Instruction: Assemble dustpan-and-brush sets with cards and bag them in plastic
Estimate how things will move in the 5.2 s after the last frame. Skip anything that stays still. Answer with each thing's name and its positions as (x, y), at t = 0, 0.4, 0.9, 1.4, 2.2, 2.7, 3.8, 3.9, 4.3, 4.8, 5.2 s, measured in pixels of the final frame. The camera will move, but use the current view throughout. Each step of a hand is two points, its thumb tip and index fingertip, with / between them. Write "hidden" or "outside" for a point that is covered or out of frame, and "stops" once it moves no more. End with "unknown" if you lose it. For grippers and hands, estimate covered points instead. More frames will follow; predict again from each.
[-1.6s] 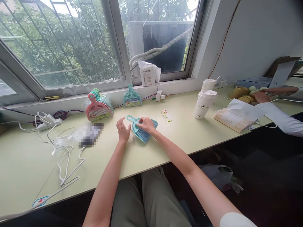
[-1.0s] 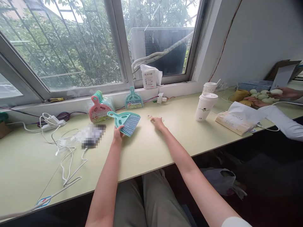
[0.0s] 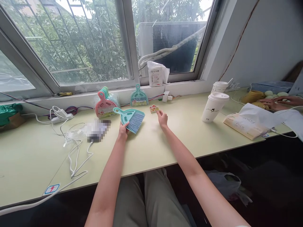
teal dustpan with nested brush: (132, 119) (133, 118) (132, 117) (136, 117) (140, 116) (142, 116) (142, 116) (141, 119) (140, 121) (137, 123) (137, 116)
colorful label card: (154, 110) (138, 121) (137, 121) (141, 120) (145, 117) (147, 116) (147, 116) (147, 119) (145, 120) (141, 123) (141, 118)
clear plastic bag: (85, 131) (85, 131) (85, 131) (85, 131) (79, 131) (79, 133) (112, 125) (112, 124) (114, 119) (118, 116) (112, 110)
left hand: (129, 122)/(126, 119) (133, 121)/(130, 118) (133, 123)/(129, 118) (134, 121)/(134, 119) (102, 116)/(101, 119) (97, 121)/(99, 122) (122, 127)/(123, 122) (121, 128)/(122, 122) (118, 127)/(121, 122) (121, 127)/(127, 119) (118, 117)/(105, 116)
right hand: (157, 111)/(156, 111) (137, 125)/(137, 117) (139, 122)/(144, 113) (143, 121)/(144, 118) (146, 119)/(148, 116) (147, 118)/(150, 116) (149, 119)/(151, 114) (148, 119)/(150, 115) (146, 122)/(148, 118) (142, 125)/(142, 122) (141, 120)/(143, 119)

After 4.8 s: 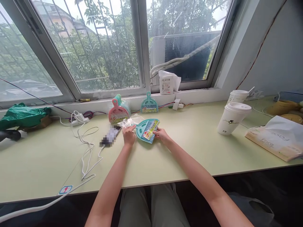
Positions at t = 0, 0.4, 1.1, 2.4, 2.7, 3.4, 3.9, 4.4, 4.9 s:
teal dustpan with nested brush: (147, 130) (148, 124) stops
colorful label card: (151, 131) (152, 127) stops
clear plastic bag: (130, 123) (125, 117) (123, 117) (135, 121) (139, 118) (140, 118) stops
left hand: (132, 133)/(137, 126) (129, 124)/(117, 122) (129, 128)/(130, 125) (141, 127)/(144, 126) (142, 128)/(146, 127) (143, 125)/(136, 121) (145, 128)/(145, 130) (147, 131)/(151, 128) (145, 128)/(145, 127)
right hand: (151, 132)/(152, 130) (151, 128)/(153, 126) (153, 127)/(155, 125) (152, 128)/(152, 126) stops

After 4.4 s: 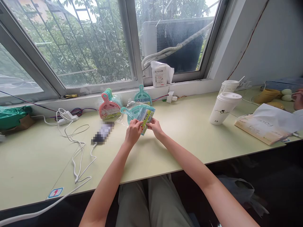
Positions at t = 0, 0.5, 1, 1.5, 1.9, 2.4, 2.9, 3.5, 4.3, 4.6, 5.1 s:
teal dustpan with nested brush: (141, 117) (140, 116) (140, 116) (140, 116) (134, 121) (135, 122) (136, 121) (143, 113) (143, 114) (143, 115) (134, 117)
colorful label card: (146, 120) (146, 120) (146, 119) (146, 119) (143, 122) (143, 123) (142, 123) (147, 117) (147, 118) (146, 120) (138, 122)
clear plastic bag: (134, 113) (134, 113) (134, 113) (135, 113) (129, 119) (130, 121) (130, 121) (138, 109) (143, 114) (143, 115) (135, 120)
left hand: (141, 125)/(144, 122) (139, 122)/(138, 122) (141, 124)/(144, 122) (138, 126)/(143, 122) (141, 124)/(140, 116) (140, 125)/(138, 116) (140, 126)/(140, 116) (133, 118)/(124, 114) (141, 122)/(139, 118) (140, 123)/(136, 119) (129, 123)/(128, 120)

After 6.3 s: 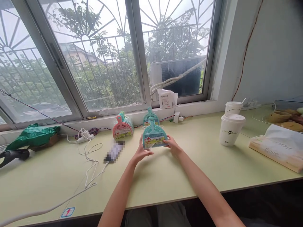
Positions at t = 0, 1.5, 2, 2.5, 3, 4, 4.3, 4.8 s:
teal dustpan with nested brush: (153, 134) (138, 128) (123, 129) stops
colorful label card: (154, 141) (139, 135) (123, 134) stops
clear plastic bag: (153, 135) (138, 129) (123, 130) stops
teal dustpan: (151, 116) (151, 116) (151, 116) (151, 116) (151, 116) (148, 133) (150, 142) (146, 138)
teal hand brush: (151, 117) (151, 117) (151, 117) (151, 117) (151, 117) (148, 133) (150, 142) (146, 138)
colorful label card: (152, 124) (152, 124) (152, 124) (152, 124) (152, 124) (149, 138) (152, 148) (151, 140)
clear plastic bag: (151, 117) (151, 117) (151, 117) (151, 117) (151, 117) (148, 133) (151, 144) (148, 139)
left hand: (153, 151)/(142, 134) (131, 136)/(130, 135) (117, 138)/(118, 135) (116, 134)/(113, 132) (112, 131)/(104, 127) (141, 135)/(141, 134) (143, 141)/(144, 139) (142, 141)/(140, 137)
right hand: (161, 141)/(164, 137) (148, 135)/(148, 129) (133, 134)/(131, 128) (130, 131)/(130, 123) (146, 124)/(148, 118) (157, 134)/(155, 134) (160, 141)/(157, 137) (156, 138)/(156, 139)

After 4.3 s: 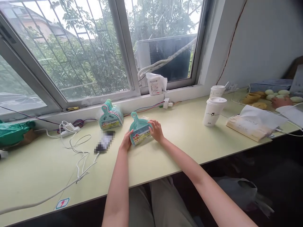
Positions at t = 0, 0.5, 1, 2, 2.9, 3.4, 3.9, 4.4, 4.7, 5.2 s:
teal dustpan: (141, 129) (135, 126) (140, 126) (147, 121) (148, 130) (146, 132) (141, 135) (156, 136) stops
teal hand brush: (141, 130) (135, 126) (140, 126) (147, 121) (148, 131) (158, 131) (166, 131) (158, 133) (156, 131) (156, 134)
colorful label card: (143, 136) (141, 128) (146, 128) (151, 124) (169, 124) stops
clear plastic bag: (141, 131) (137, 127) (142, 127) (121, 136) (111, 137) stops
left hand: (133, 129)/(134, 127) (132, 129)/(130, 125) (132, 129)/(131, 125) (114, 130)/(106, 127) (142, 127)/(142, 125) (137, 129)/(139, 128) (130, 131)/(132, 132) (146, 134)/(146, 136) (141, 135)/(143, 128) (141, 136)/(147, 134)
right hand: (150, 128)/(147, 124) (146, 125)/(146, 126) (150, 126)/(150, 123) (152, 123)/(154, 122) (153, 121)/(152, 124) unknown

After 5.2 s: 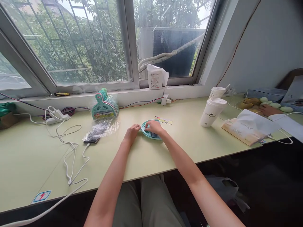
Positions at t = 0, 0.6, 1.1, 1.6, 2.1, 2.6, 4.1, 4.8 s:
teal dustpan: (151, 131) (143, 127) (134, 126) (134, 125) (133, 122) (134, 120) (138, 123) (139, 118)
teal hand brush: (151, 131) (144, 127) (135, 126) (135, 125) (134, 122) (134, 120) (139, 123) (139, 118)
colorful label card: (164, 120) (164, 120) (153, 127) (157, 123) (143, 120) (142, 122) (142, 122) (144, 121)
clear plastic bag: (103, 129) (103, 129) (103, 129) (103, 129) (103, 129) (103, 129) (108, 121) (120, 110)
left hand: (136, 130)/(142, 129) (139, 125)/(137, 120) (125, 120)/(125, 121) (126, 121)/(124, 122) (129, 120)/(131, 119) (137, 126)/(134, 119) (115, 122)/(116, 121) (122, 118)/(124, 116)
right hand: (145, 130)/(146, 129) (153, 117)/(152, 117) (150, 124)/(151, 123) (152, 125)/(153, 124) (144, 120)/(142, 113) (139, 125)/(137, 118) (144, 125)/(145, 121) (143, 122)/(146, 119)

